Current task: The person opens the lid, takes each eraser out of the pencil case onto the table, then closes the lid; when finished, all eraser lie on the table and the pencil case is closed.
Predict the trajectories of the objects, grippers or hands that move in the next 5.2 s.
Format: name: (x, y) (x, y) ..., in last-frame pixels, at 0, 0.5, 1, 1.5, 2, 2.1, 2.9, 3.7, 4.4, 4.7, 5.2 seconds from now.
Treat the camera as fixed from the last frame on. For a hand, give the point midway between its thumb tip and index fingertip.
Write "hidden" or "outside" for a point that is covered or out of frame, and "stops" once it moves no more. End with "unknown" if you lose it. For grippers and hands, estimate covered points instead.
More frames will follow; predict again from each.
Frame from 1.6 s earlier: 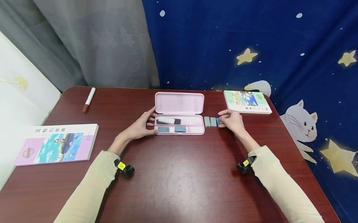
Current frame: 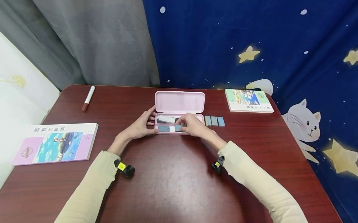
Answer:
blue eraser: (180, 128) (180, 128) (181, 128) (184, 126) (188, 126) (189, 125) (198, 123) (217, 119) (229, 121) stops
right hand: (175, 127) (176, 126) (176, 124) (179, 123) (184, 122) (185, 121) (194, 121) (215, 116) (227, 118) stops

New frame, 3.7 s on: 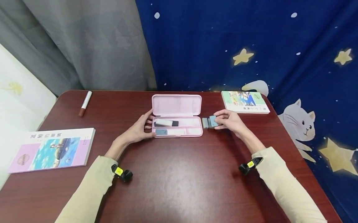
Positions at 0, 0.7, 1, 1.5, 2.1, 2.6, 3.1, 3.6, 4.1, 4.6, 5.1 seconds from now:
blue eraser: (214, 121) (226, 122) stops
right hand: (212, 117) (224, 119) (224, 120) (224, 120) (224, 121) (224, 120) (222, 119) (193, 120) (167, 119) (159, 120) (158, 121)

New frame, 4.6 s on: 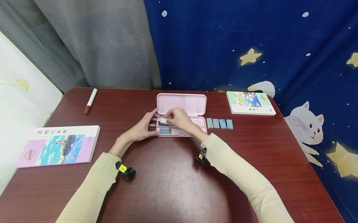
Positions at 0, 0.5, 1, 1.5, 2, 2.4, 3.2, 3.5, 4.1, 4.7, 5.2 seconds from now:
white eraser: (166, 121) (166, 121) (166, 121) (168, 122) (173, 119) (178, 118) (186, 120) (191, 121) (202, 122) (219, 123) (233, 124)
right hand: (163, 119) (163, 120) (162, 120) (163, 119) (168, 113) (173, 113) (183, 116) (189, 116) (201, 118) (218, 119) (233, 120)

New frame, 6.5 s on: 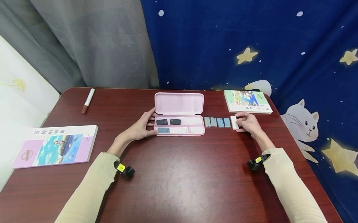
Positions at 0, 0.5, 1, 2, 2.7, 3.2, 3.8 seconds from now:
right hand: (233, 119) (233, 119) (235, 121) (194, 120) (171, 128) stops

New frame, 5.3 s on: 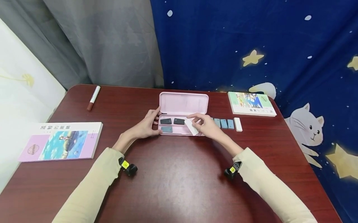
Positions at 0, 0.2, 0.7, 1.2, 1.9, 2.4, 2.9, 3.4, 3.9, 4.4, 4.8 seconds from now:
white eraser: (191, 127) (197, 128) (210, 130) (215, 137) stops
right hand: (186, 121) (191, 122) (207, 125) (212, 132) (211, 134) (211, 134) (211, 134) (214, 133) (207, 125) (188, 123) (179, 119)

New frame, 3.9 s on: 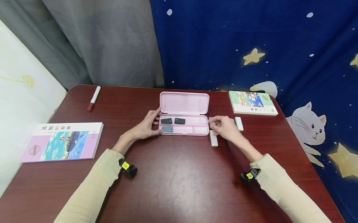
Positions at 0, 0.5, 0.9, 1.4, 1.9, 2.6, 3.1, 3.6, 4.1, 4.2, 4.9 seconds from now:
black eraser: (180, 121) (180, 121) (180, 121) (178, 121) (178, 122) (180, 120) (185, 116) (184, 120) (191, 126) (193, 127) (207, 130)
right hand: (208, 124) (188, 123) (179, 119) (173, 119) (172, 120) (176, 116) (182, 112) (182, 117) (188, 123) (191, 123) (205, 126)

